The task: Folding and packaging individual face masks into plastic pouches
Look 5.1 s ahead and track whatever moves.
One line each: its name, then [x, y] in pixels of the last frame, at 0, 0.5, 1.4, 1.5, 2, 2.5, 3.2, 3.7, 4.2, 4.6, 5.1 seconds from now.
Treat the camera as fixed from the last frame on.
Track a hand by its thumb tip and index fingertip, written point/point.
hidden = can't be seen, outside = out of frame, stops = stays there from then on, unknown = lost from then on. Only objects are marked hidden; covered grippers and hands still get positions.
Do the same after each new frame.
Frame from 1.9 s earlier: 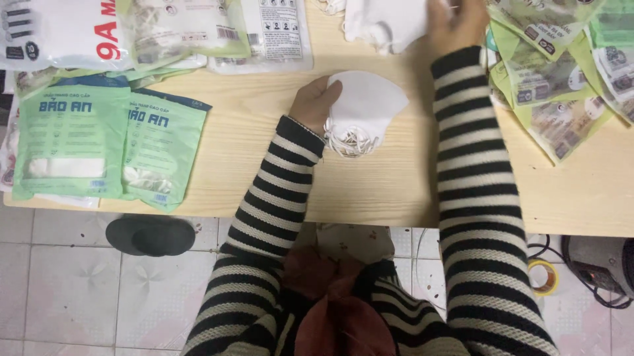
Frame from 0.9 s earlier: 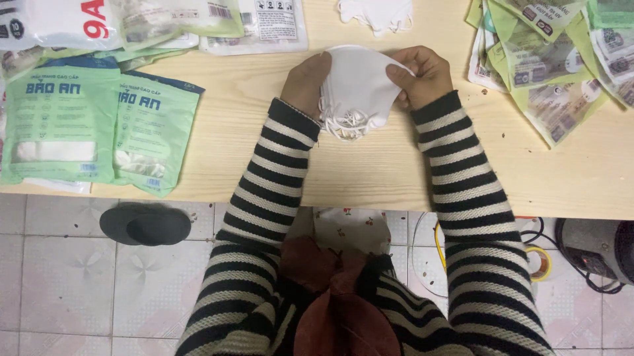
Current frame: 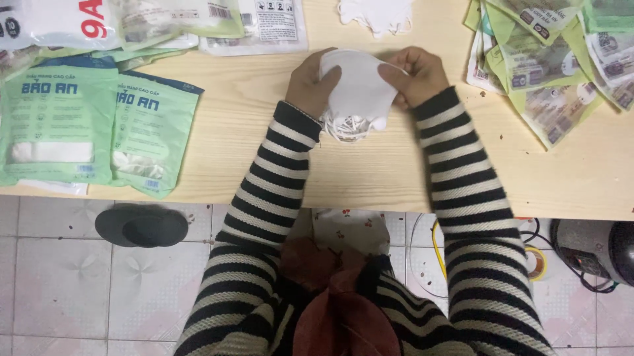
stack of white face masks: [355, 99] [353, 89] [355, 93] [354, 96] [354, 92] [352, 89] [345, 80] [341, 65] [343, 77] [341, 87] [339, 99]
white face mask: hidden [368, 4] [382, 1] [383, 10] [363, 85] hidden hidden hidden hidden hidden hidden
white face mask: hidden hidden hidden hidden outside [376, 4] [364, 70] hidden hidden hidden hidden
white face mask: hidden hidden hidden hidden hidden hidden outside outside [371, 30] [367, 67] hidden
left hand: [337, 68]/[337, 51] [328, 78]/[346, 72] [330, 78]/[347, 72] [333, 81]/[346, 71] [336, 68]/[344, 63] [336, 71]/[343, 57] [325, 51]/[339, 39] [307, 45]/[325, 42] [319, 54]/[332, 50] [320, 49]/[336, 46] [300, 39]/[303, 34]
right hand: [380, 67]/[389, 70] outside outside outside [406, 16]/[408, 18] outside [386, 45]/[393, 44] [372, 2]/outside unknown

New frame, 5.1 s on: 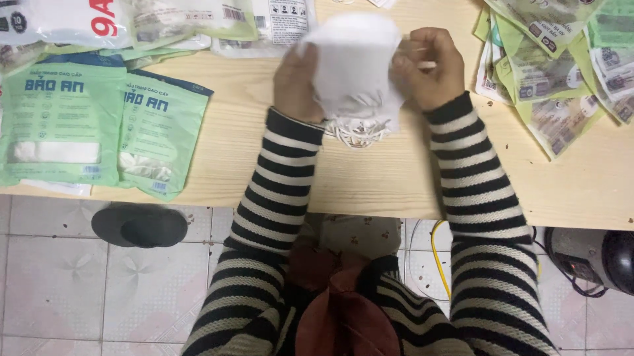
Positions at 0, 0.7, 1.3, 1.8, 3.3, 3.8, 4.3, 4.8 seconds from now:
stack of white face masks: [365, 117] [394, 29] [379, 29] stops
stack of white face masks: [355, 61] [348, 66] [360, 89] [350, 81] [355, 100] [346, 97] [345, 102] [343, 102]
white face mask: hidden hidden [399, 26] [417, 59] [360, 96] hidden hidden hidden
white face mask: hidden hidden hidden hidden [408, 30] [415, 58] [366, 93] [361, 92]
left hand: [314, 47]/[316, 41] [304, 46]/[314, 41] [330, 61]/[343, 54] [324, 55]/[337, 46] [333, 72]/[344, 66] [325, 68]/[338, 63] [326, 65]/[343, 64] [321, 64]/[340, 64]
right hand: [392, 63]/[404, 44] [396, 42]/[419, 2] [428, 27]/[427, 12] [440, 43]/[441, 57] [435, 38]/[441, 35] [440, 49]/[449, 44] [380, 75]/[386, 75] [373, 74]/[377, 74]

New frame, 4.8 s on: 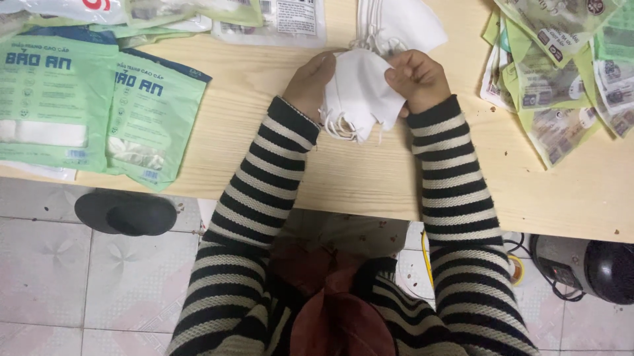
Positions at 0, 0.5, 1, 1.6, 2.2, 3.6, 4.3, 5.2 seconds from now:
white face mask: [371, 87] [395, 80] [380, 88] [367, 89] hidden hidden hidden hidden
white face mask: hidden hidden hidden hidden [412, 20] [373, 79] [365, 93] hidden
white face mask: hidden hidden hidden hidden hidden [409, 27] [414, 47] [368, 84]
left hand: [331, 55]/[350, 56] [333, 55]/[343, 55] [328, 52]/[344, 51] [346, 66]/[356, 63] [344, 69]/[355, 63] [329, 51]/[347, 54] [340, 67]/[350, 60] [327, 51]/[347, 57]
right hand: [385, 69]/[389, 70] [412, 69]/[411, 64] [404, 71]/[404, 68] [386, 68]/[386, 69] [418, 37]/[453, 6] [406, 52]/[413, 56] [421, 52]/[454, 23] [385, 67]/[391, 70]

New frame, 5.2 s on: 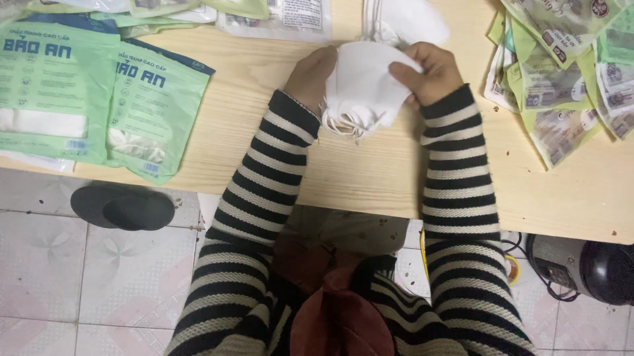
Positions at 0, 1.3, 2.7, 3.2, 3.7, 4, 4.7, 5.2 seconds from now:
white face mask: [414, 20] [436, 30] [371, 90] hidden hidden hidden hidden hidden
white face mask: hidden hidden [409, 22] [375, 71] [373, 91] hidden hidden hidden
white face mask: hidden hidden hidden hidden [411, 26] [411, 26] [432, 39] [379, 62]
left hand: [333, 47]/[351, 53] [342, 63]/[349, 54] [339, 73]/[361, 72] [344, 43]/[321, 73] [349, 65]/[357, 75] [351, 70]/[361, 78] [344, 58]/[348, 48] [330, 43]/[339, 52]
right hand: [391, 64]/[397, 67] [468, 16]/[479, 23] [437, 25]/[449, 7] [406, 49]/[412, 49] [421, 32]/[446, 15] [406, 44]/[454, 5] [481, 13]/outside [420, 34]/[419, 34]

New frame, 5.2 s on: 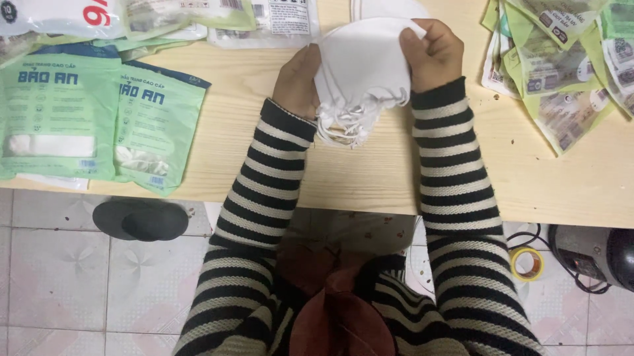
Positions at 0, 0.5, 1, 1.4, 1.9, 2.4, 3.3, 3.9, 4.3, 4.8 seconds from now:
white face mask: [367, 61] [356, 67] [364, 62] [358, 72] hidden hidden hidden hidden hidden hidden
white face mask: hidden hidden hidden hidden [397, 16] [382, 35] [353, 73] [365, 90] hidden hidden
white face mask: hidden hidden hidden hidden hidden hidden hidden [393, 22] [393, 24] [375, 58]
left hand: [315, 47]/[325, 55] [310, 47]/[329, 44] [310, 44]/[331, 40] [323, 55]/[330, 39] [326, 58]/[338, 48] [324, 60]/[334, 49] [308, 53]/[318, 42] [338, 70]/[345, 58] [336, 74]/[340, 56] [338, 52]/[343, 71]
right hand: [404, 30]/[404, 30] [392, 37]/[391, 38] [401, 31]/[398, 34] [413, 18]/[411, 27] [395, 34]/outside unknown

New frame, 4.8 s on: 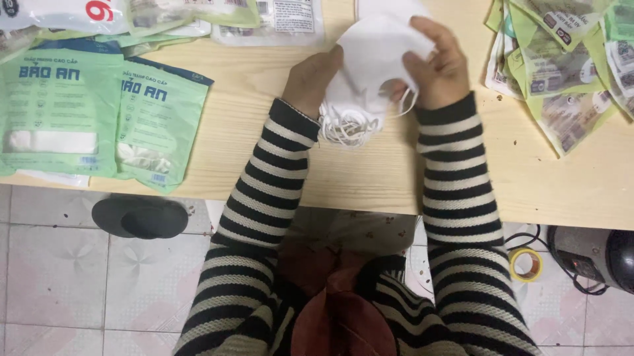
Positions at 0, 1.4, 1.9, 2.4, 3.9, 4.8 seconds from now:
stack of white face masks: [351, 103] [357, 90] [349, 95] [354, 96] [360, 85] [353, 94]
white face mask: [378, 57] [361, 78] hidden hidden hidden hidden
white face mask: hidden [398, 13] [386, 64] [368, 70] [366, 73] hidden
white face mask: hidden hidden hidden hidden [385, 7] [374, 62]
left hand: [342, 51]/[347, 70] [319, 53]/[328, 42] [316, 48]/[329, 51] [325, 50]/[334, 71] [320, 47]/[333, 42] [318, 46]/[335, 42]
right hand: [408, 56]/[414, 24] outside [425, 44]/[435, 40] [402, 47]/[414, 52] [383, 28]/outside [397, 70]/[413, 26]

